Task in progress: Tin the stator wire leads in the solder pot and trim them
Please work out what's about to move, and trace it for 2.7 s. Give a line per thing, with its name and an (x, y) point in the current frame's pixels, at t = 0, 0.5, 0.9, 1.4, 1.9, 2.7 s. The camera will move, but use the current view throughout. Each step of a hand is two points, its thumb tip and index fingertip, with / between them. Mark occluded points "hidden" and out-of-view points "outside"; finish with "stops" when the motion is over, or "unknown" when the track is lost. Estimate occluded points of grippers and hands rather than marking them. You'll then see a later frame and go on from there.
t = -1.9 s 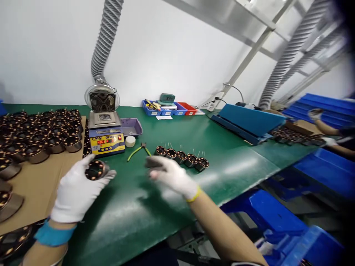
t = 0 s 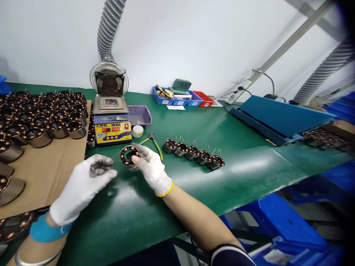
copper-wound ring stator: (130, 157) (129, 157) (131, 155) (128, 157) (122, 87) (107, 89)
left hand: (121, 170)/(114, 169) (105, 158)/(101, 162) (119, 161)/(112, 173) (118, 165)/(110, 179) (119, 168)/(116, 161) (126, 180)/(122, 166)
right hand: (131, 158)/(131, 145) (126, 167)/(135, 142) (127, 165)/(137, 141) (125, 166)/(134, 144) (116, 95)/(122, 78) (108, 98)/(108, 85)

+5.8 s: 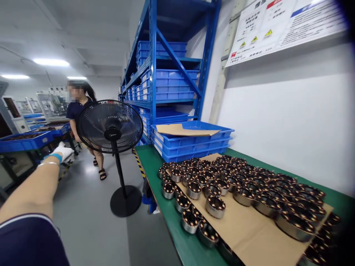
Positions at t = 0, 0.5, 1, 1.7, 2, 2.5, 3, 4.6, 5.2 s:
copper-wound ring stator: (216, 206) (216, 206) (216, 206) (216, 206) (216, 206) (216, 206) (216, 206) (264, 243) outside

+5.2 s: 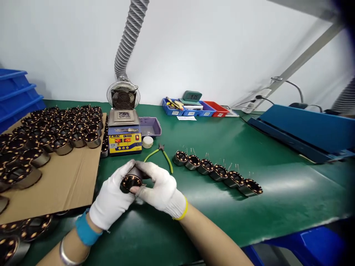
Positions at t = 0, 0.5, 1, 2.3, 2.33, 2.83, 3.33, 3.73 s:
copper-wound ring stator: (131, 181) (143, 164) (141, 168) (139, 112) (139, 108) (129, 104) (129, 100) (118, 155)
left hand: (133, 185)/(131, 161) (120, 182)/(117, 184) (127, 175)/(119, 178) (133, 182)/(129, 177) (134, 184)/(130, 177) (136, 189)/(133, 177) (135, 185)/(129, 172) (117, 171)/(111, 158)
right hand: (133, 189)/(134, 163) (142, 172)/(148, 151) (140, 176)/(146, 153) (133, 116)/(139, 102) (131, 113)/(137, 100) (125, 111)/(125, 102) (124, 107)/(126, 96) (104, 150)/(117, 130)

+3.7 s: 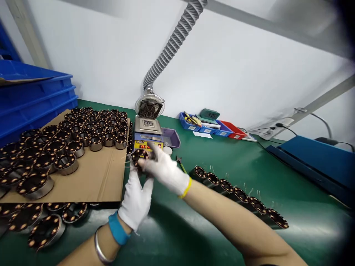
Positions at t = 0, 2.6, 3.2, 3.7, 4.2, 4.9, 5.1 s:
copper-wound ring stator: (140, 159) hidden (284, 232) (275, 223) (271, 226) stops
copper-wound ring stator: (67, 164) hidden hidden (164, 195) (163, 193) (176, 185) (180, 182)

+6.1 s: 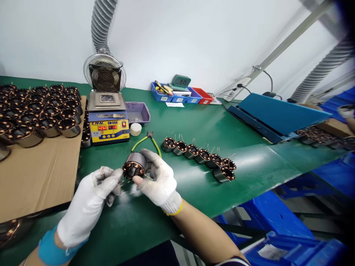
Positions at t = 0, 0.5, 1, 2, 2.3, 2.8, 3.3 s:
copper-wound ring stator: (135, 167) (111, 150) (108, 75) (102, 78) (85, 157) (93, 153) (108, 84)
left hand: (123, 172)/(115, 184) (92, 164)/(95, 167) (97, 167)/(105, 156) (100, 162)/(101, 153) (96, 165)/(89, 151) (99, 161)/(83, 143) (49, 155)/(12, 150)
right hand: (133, 179)/(139, 153) (108, 162)/(118, 132) (105, 84)/(108, 67) (94, 88)/(102, 68) (75, 171)/(92, 136) (87, 150)/(94, 141) (104, 88)/(107, 80)

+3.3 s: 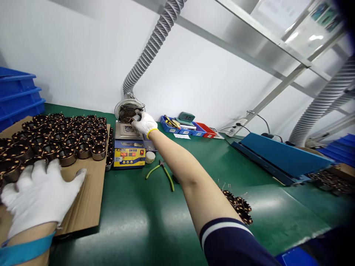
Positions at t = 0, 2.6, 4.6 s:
copper-wound ring stator: (136, 118) (141, 118) (253, 216)
copper-wound ring stator: (37, 163) (60, 172) hidden
right hand: (133, 122)/(135, 115) (141, 126)/(140, 111) (178, 215)/(177, 195)

